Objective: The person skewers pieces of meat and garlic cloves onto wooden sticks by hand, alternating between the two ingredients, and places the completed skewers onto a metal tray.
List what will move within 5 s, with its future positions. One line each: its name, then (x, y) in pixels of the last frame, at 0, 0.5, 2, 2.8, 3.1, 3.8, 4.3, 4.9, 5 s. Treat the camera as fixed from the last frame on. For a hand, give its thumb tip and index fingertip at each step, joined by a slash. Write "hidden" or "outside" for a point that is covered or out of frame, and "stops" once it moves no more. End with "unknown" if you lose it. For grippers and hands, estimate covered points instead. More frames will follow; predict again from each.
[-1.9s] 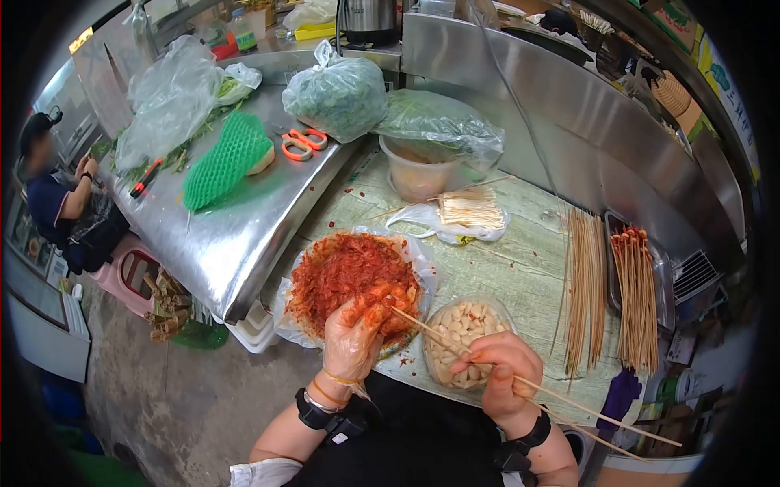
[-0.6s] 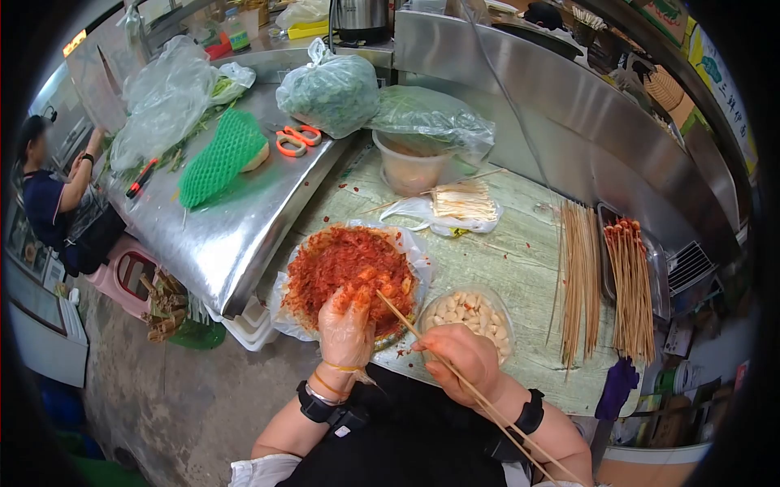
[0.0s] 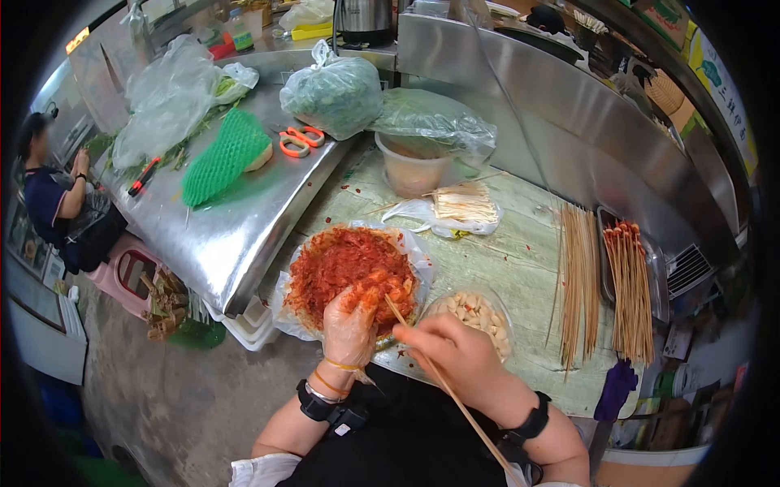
pair of wooden skewers: (446, 387) (460, 386) (648, 287) hidden hidden hidden hidden hidden hidden
pair of wooden skewers: hidden hidden hidden hidden (594, 320) (608, 335) (592, 348) stops
left hand: (376, 292)/(383, 276) (375, 291)/(381, 275) (344, 278)/(339, 255) (357, 284)/(353, 265) (354, 281)/(355, 264) (324, 284)/(322, 276) (326, 270)/(322, 269) (347, 282)/(355, 273) (354, 286)/(361, 270)
right hand: (415, 358)/(408, 336) (435, 358)/(427, 340) (653, 302)/(648, 288) (582, 295)/(586, 300) (594, 293)/(593, 299) (628, 319)/(611, 320) (613, 333)/(589, 337) (601, 333)/(573, 341) (602, 334)/(573, 341)

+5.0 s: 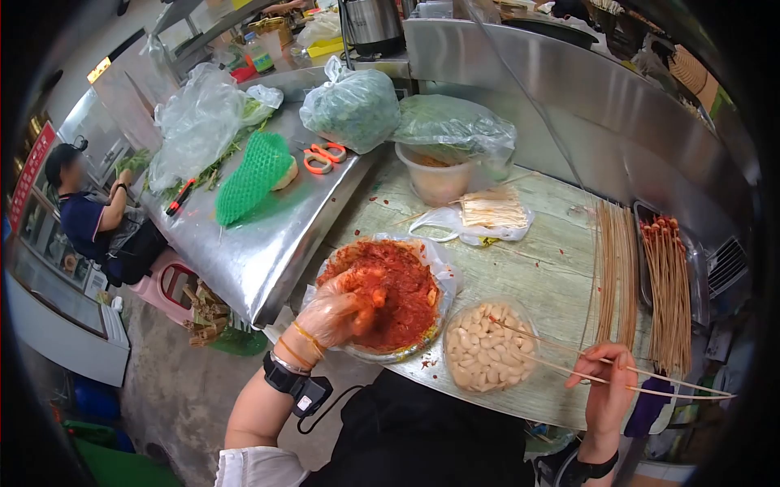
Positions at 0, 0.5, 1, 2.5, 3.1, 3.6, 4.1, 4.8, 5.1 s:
pair of wooden skewers: (612, 371) (626, 374) (645, 382) (532, 270) (576, 326) (572, 311) (525, 407) (483, 403) (486, 402)
piece of red marinated meat: (373, 292) (384, 301) (377, 300) (404, 328) (397, 315) (401, 320) (393, 304) (385, 300) (387, 299)
peeled garlic clove: hidden hidden (518, 353) (420, 329) (412, 320) (402, 307) (393, 296) stops
left hand: (370, 299)/(378, 283) (381, 294)/(389, 291) (379, 302)/(383, 299) (408, 339)/(414, 322) (390, 310)/(414, 304) (402, 326)/(415, 311) (379, 305)/(393, 288) stops
right hand: (626, 352)/(595, 358) (592, 346)/(566, 359) (587, 355)/(573, 369) (524, 254)/(502, 282) (518, 306)/(494, 324) (510, 293)/(488, 318) (477, 366)/(465, 359) (441, 383)/(441, 366) (442, 381)/(441, 366)

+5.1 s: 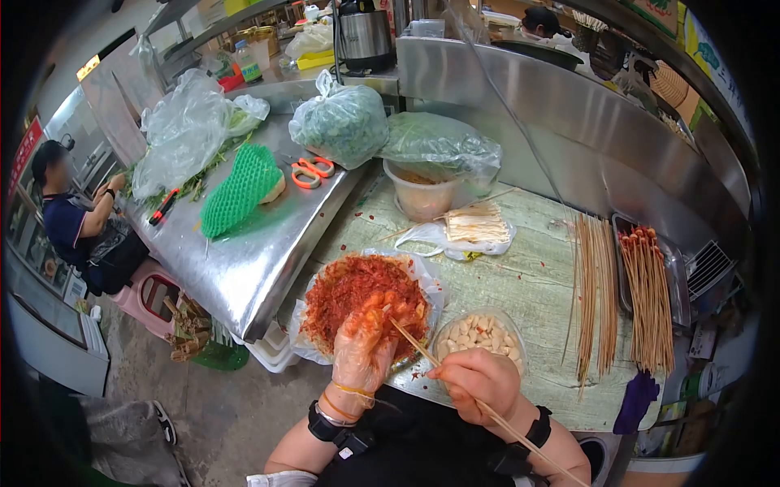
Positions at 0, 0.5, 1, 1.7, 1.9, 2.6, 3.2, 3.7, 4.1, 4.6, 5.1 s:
pair of wooden skewers: (485, 405) (484, 407) (470, 408) (482, 377) (557, 348) (636, 283) hidden hidden hidden hidden hidden
pair of wooden skewers: hidden hidden hidden hidden hidden hidden hidden hidden (601, 333) (580, 355) (582, 359)
piece of red marinated meat: (381, 313) (376, 313) (373, 313) (358, 300) (453, 269) hidden hidden hidden hidden hidden hidden
left hand: (373, 319)/(382, 298) (365, 318)/(376, 298) (366, 318)/(373, 299) (371, 315)/(367, 291) (354, 303)/(351, 269) (361, 312)/(356, 288) (365, 311)/(364, 288) (356, 310)/(361, 284) (315, 301)/(319, 281) (374, 342)/(366, 335) (389, 346)/(387, 342)
right hand: (441, 388)/(440, 374) (440, 386)/(438, 374) (428, 387)/(428, 371) (434, 355)/(432, 341) (553, 342)/(540, 334) (650, 274)/(642, 269) (597, 295)/(602, 301) (655, 273)/(651, 268) (614, 320)/(608, 313) (602, 340)/(580, 343) (593, 343)/(571, 349)

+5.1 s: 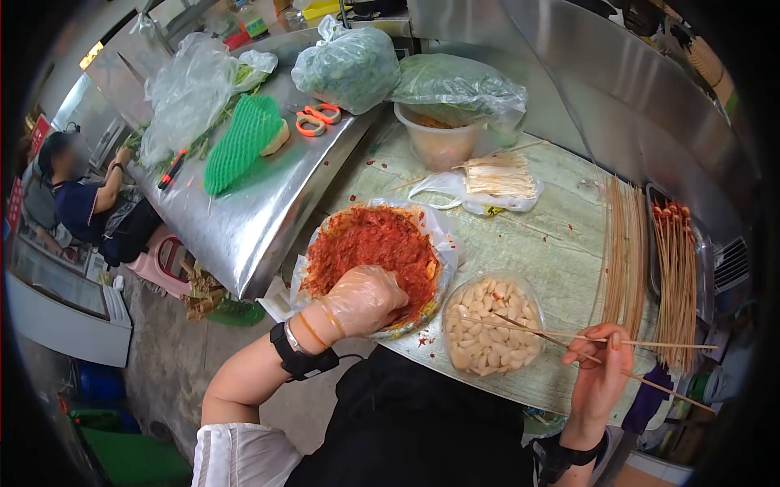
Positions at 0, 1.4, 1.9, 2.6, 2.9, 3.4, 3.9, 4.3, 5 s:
pair of wooden skewers: (606, 351) (633, 383) (645, 408) (574, 307) (577, 328) (568, 383) (506, 409) (467, 401) (480, 403)
piece of red marinated meat: hidden (364, 269) (383, 268) (396, 305) (400, 290) (401, 284) (398, 280) (390, 276) (385, 273)
peeled garlic clove: hidden hidden (530, 335) (408, 308) (399, 291) (395, 274) (396, 271) (391, 267) (389, 265)
left hand: (393, 309)/(392, 304) (369, 271)/(375, 260) (384, 275)/(389, 265) (393, 295)/(415, 293) (396, 298)/(408, 283) (379, 281)/(397, 265) (376, 281)/(394, 266) (381, 280)/(393, 265) (382, 275)/(392, 260)
right hand: (620, 333)/(595, 336) (614, 346)/(594, 348) (597, 358)/(580, 364) (563, 278)/(528, 299) (551, 297)/(521, 312) (531, 345)/(513, 346) (461, 380)/(469, 372) (431, 387)/(439, 377) (428, 357)/(432, 352)

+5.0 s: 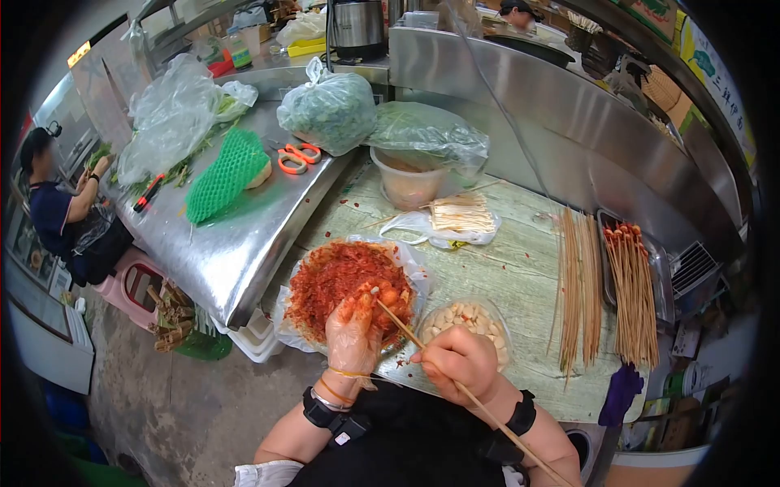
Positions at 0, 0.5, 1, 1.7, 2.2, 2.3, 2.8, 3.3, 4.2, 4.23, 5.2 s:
pair of wooden skewers: (469, 394) (444, 396) (549, 316) hidden hidden hidden hidden hidden hidden hidden hidden
pair of wooden skewers: hidden hidden hidden hidden hidden hidden (554, 304) (576, 339) (582, 362) (581, 362) (591, 371)
piece of red marinated meat: (369, 298) (370, 296) (449, 237) hidden hidden hidden hidden hidden hidden hidden hidden
left hand: (367, 301)/(375, 287) (372, 298)/(380, 285) (359, 294)/(347, 261) (359, 298)/(355, 271) (359, 296)/(359, 275) (356, 296)/(358, 277) (358, 296)/(363, 280) (358, 294)/(361, 278) (377, 311)/(374, 306) (377, 312)/(375, 307) (356, 293)/(360, 285)
right hand: (420, 361)/(423, 357) (400, 357)/(402, 352) (552, 314)/(542, 306) (594, 279)/(591, 280) (587, 292)/(587, 299) (592, 287)/(590, 294) (555, 307)/(559, 316) (580, 300)/(574, 303) (564, 337)/(545, 348) (564, 338)/(546, 349) (575, 346)/(560, 354)

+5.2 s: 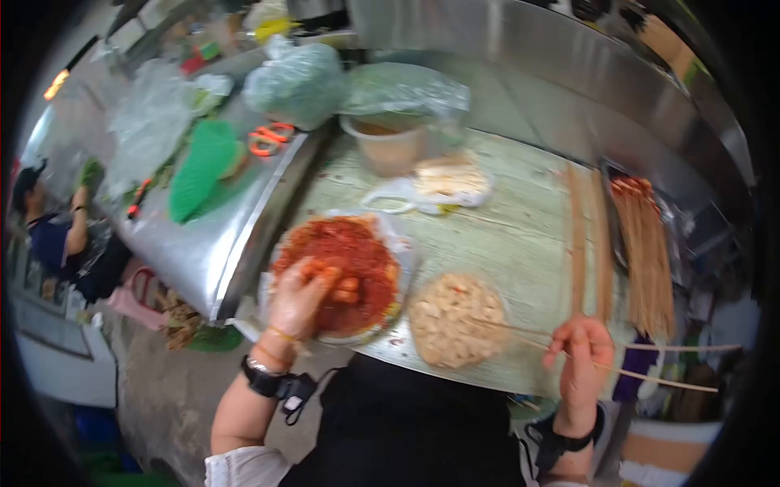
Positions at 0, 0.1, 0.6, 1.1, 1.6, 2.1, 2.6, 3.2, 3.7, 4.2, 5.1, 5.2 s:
pair of wooden skewers: (598, 356) (616, 357) (632, 360) (639, 350) (628, 346) (563, 323) (540, 374) (504, 389) (493, 388) (446, 379) (427, 393) (422, 385)
piece of red marinated meat: (335, 280) (340, 279) (343, 277) (342, 288) (355, 296) (380, 310) (371, 283) (363, 280) (358, 277) (346, 274) (350, 278) (340, 275)
peeled garlic clove: hidden hidden hidden (502, 322) (489, 332) (386, 311) (372, 270) (367, 271) (364, 268) hidden hidden hidden
left hand: (333, 274)/(338, 264) (337, 278)/(340, 265) (344, 284)/(348, 265) (347, 286)/(350, 279) (356, 291)/(363, 287) (387, 319)/(394, 298) (354, 282)/(368, 262) (351, 282)/(365, 265) (350, 281)/(359, 262) (343, 274)/(350, 258) (346, 279)/(352, 265) (338, 274)/(343, 262)
right hand: (579, 325)/(563, 334) (587, 322)/(570, 330) (601, 326)/(579, 332) (596, 325)/(574, 334) (588, 319)/(563, 339) (501, 297)/(477, 318) (489, 332)/(473, 335) (444, 349)/(438, 344) (422, 339)/(421, 332) (392, 333)/(390, 328) (368, 323)/(367, 288) (377, 332)/(370, 303)

